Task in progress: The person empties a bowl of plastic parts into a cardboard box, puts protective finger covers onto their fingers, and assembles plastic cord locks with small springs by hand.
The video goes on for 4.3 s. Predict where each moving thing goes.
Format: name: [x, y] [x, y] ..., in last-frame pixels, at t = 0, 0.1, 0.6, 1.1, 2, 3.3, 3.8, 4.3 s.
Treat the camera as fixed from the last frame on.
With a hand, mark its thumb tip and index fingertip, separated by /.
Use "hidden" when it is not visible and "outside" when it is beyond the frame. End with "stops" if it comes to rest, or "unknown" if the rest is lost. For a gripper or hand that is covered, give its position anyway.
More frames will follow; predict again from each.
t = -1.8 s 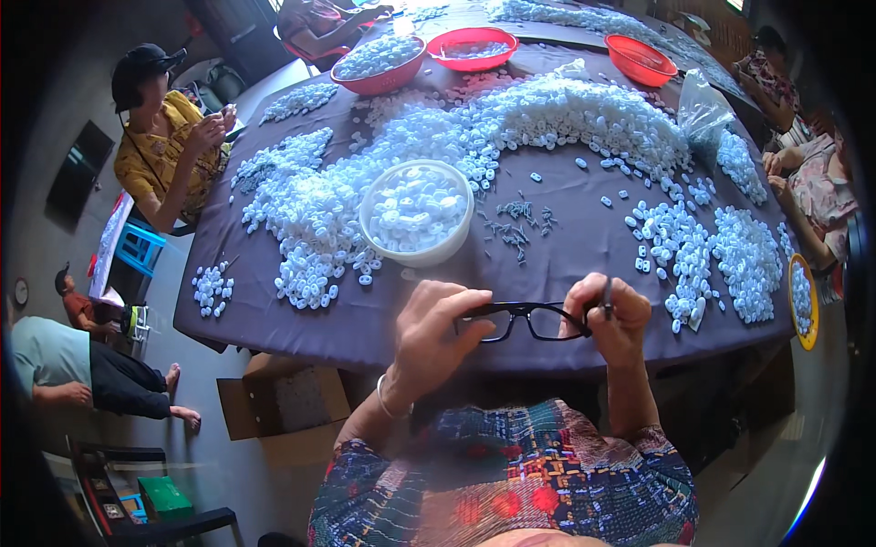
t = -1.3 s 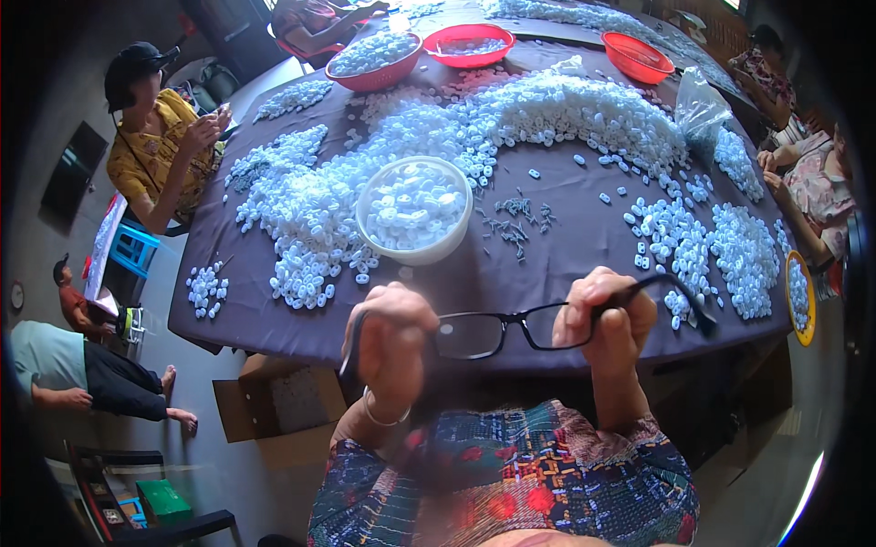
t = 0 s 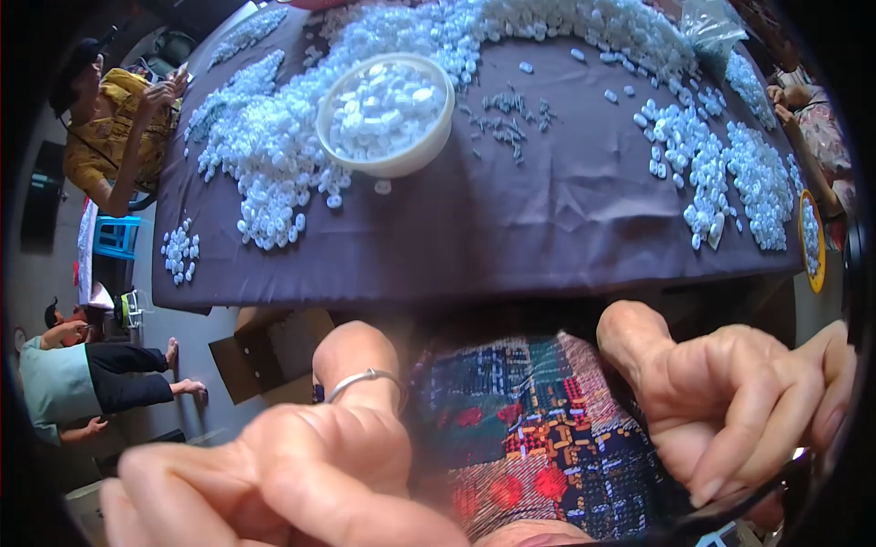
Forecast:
white plastic bowl: [386, 115] [386, 115] [386, 115] [386, 115] [408, 100] [254, 395] [248, 376] [235, 367]
bowlful of white plastic parts: [385, 109] [385, 109] [385, 109] [385, 109] [419, 85] [255, 392] [281, 350] [293, 342]

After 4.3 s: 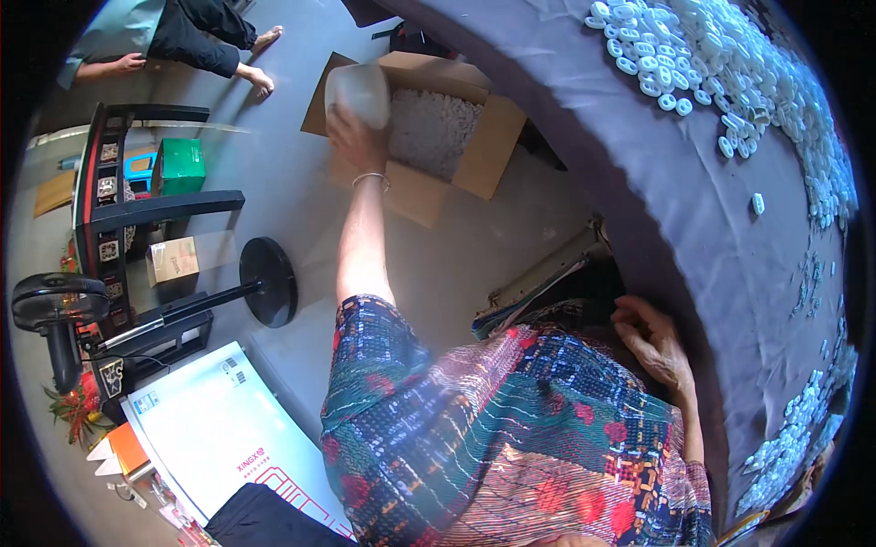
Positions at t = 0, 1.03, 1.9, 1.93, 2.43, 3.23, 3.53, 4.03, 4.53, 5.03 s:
white plastic bowl: [357, 96] [804, 179] [800, 188] stops
white finger cover: hidden hidden hidden hidden hidden hidden hidden [747, 230] [777, 325] [772, 328]
left hand: [389, 119]/[343, 86] [784, 91]/[766, 80] [702, 185]/[705, 173] [702, 188]/[705, 178] [697, 201]/[701, 191] [714, 100]/[719, 85] [697, 84]/[702, 72] [742, 220]/[747, 216] [770, 317]/[772, 313] [762, 328]/[764, 324]
right hand: [619, 331]/[617, 304] [672, 381]/[682, 354] [727, 382]/[737, 363] [727, 383]/[737, 365] [730, 386]/[739, 373] [762, 351]/[770, 346] [758, 340]/[766, 337] [759, 356]/[769, 355] [762, 350]/[768, 345] [766, 341]/[766, 334]

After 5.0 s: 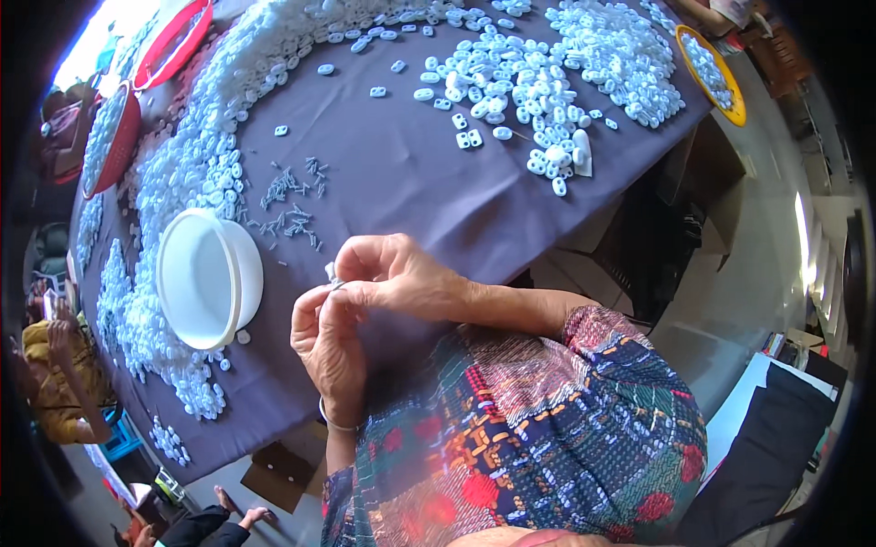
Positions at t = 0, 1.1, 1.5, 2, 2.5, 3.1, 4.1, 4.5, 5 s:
white finger cover: [333, 275] hidden hidden hidden [324, 274] [331, 268] hidden hidden [373, 257]
left hand: [331, 301]/[331, 290] [351, 262]/[335, 269] [348, 263]/[335, 265] [360, 273]/[345, 284] [349, 286]/[335, 296] [333, 281]/[317, 282] [330, 239]/[316, 250] [357, 242]/[340, 240] [340, 250]/[367, 246]
right hand: [340, 296]/[340, 284] [355, 245]/[346, 228] [361, 244]/[348, 248] [356, 262]/[344, 248] [336, 255]/[317, 247] [347, 251]/[326, 245] [347, 224]/[339, 216] [350, 213]/[344, 199] [350, 263]/[328, 200]

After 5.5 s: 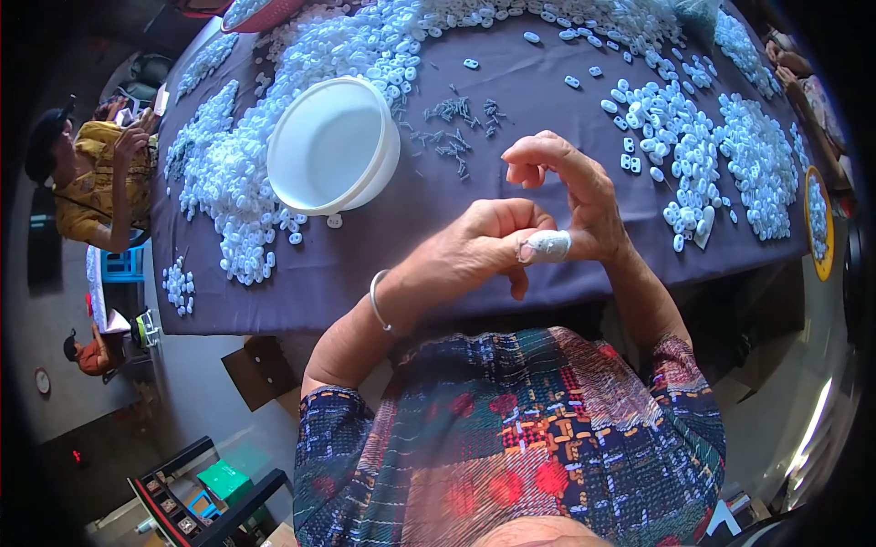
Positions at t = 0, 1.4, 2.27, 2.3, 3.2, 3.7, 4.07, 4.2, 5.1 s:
white plastic bowl: [333, 146] [333, 146] [354, 59] [368, 50] [319, 167] stops
left hand: [550, 232]/[549, 250] [411, 244]/[397, 243] [311, 241]/[299, 231] [314, 242]/[301, 230] [291, 225]/[277, 202] [357, 282]/[350, 272] [410, 280]/[408, 274] [412, 280]/[411, 273] [404, 279]/[405, 275]
right hand: [515, 255]/[509, 156] [689, 136]/[689, 109] [435, 103]/[433, 77] [450, 102]/[447, 75] [383, 203]/[351, 178] [433, 115]/[419, 99] [412, 131]/[407, 117] [445, 133]/[439, 122] [446, 160]/[437, 129]

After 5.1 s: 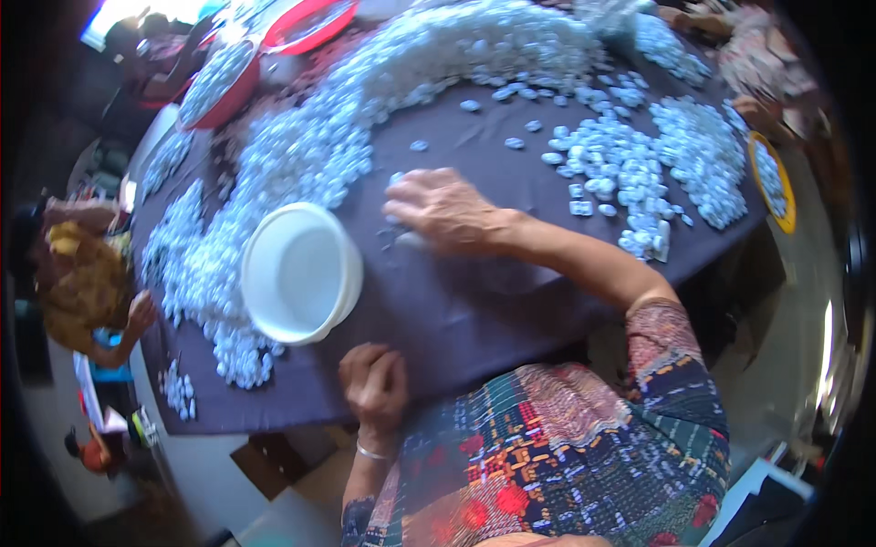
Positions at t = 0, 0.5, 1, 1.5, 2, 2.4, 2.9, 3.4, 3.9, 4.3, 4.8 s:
handful of white cord locks: hidden hidden hidden hidden [414, 115] [472, 162] [501, 192] stops
left hand: [393, 361]/[393, 357] [384, 363]/[384, 359] [380, 362]/[381, 357] [401, 366]/[393, 359] [396, 363]/[390, 359] [389, 367]/[387, 362] [389, 363]/[384, 359] [386, 362]/[382, 358] [385, 364]/[382, 360] stops
right hand: [408, 244]/[394, 216] [402, 254]/[388, 225] [422, 270]/[418, 246] [409, 187]/[403, 149] [379, 119]/[377, 94] [441, 190]/[435, 149] [492, 269]/[487, 224] [597, 170]/[588, 154] [605, 168]/[589, 148] [574, 172]/[565, 156] [533, 224]/[535, 209]

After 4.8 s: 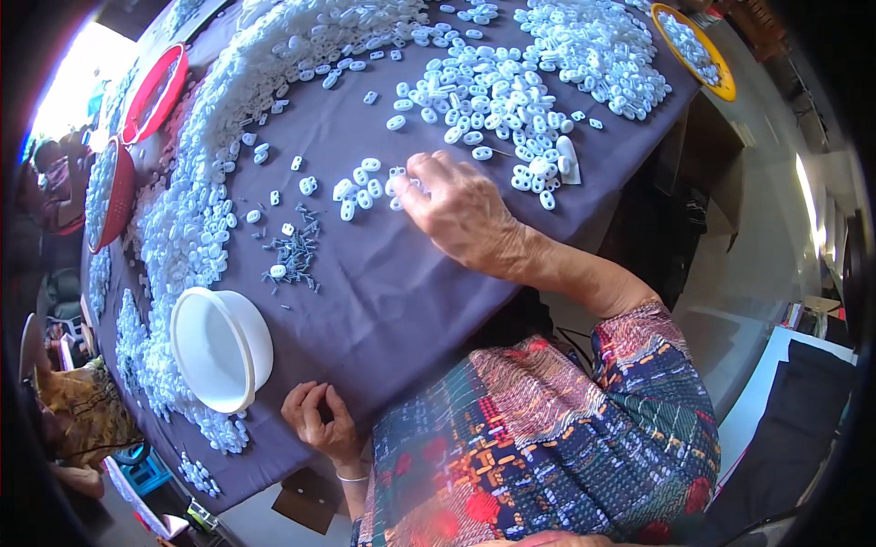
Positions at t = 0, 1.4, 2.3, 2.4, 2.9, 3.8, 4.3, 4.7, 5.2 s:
right hand: [412, 198]/[406, 182] [519, 141]/[523, 140] [523, 189]/[514, 171] [540, 201]/[533, 180] [498, 154]/[489, 141] [605, 98]/[596, 85] [564, 88]/[550, 68] [594, 71]/[576, 47] [571, 87]/[562, 70]

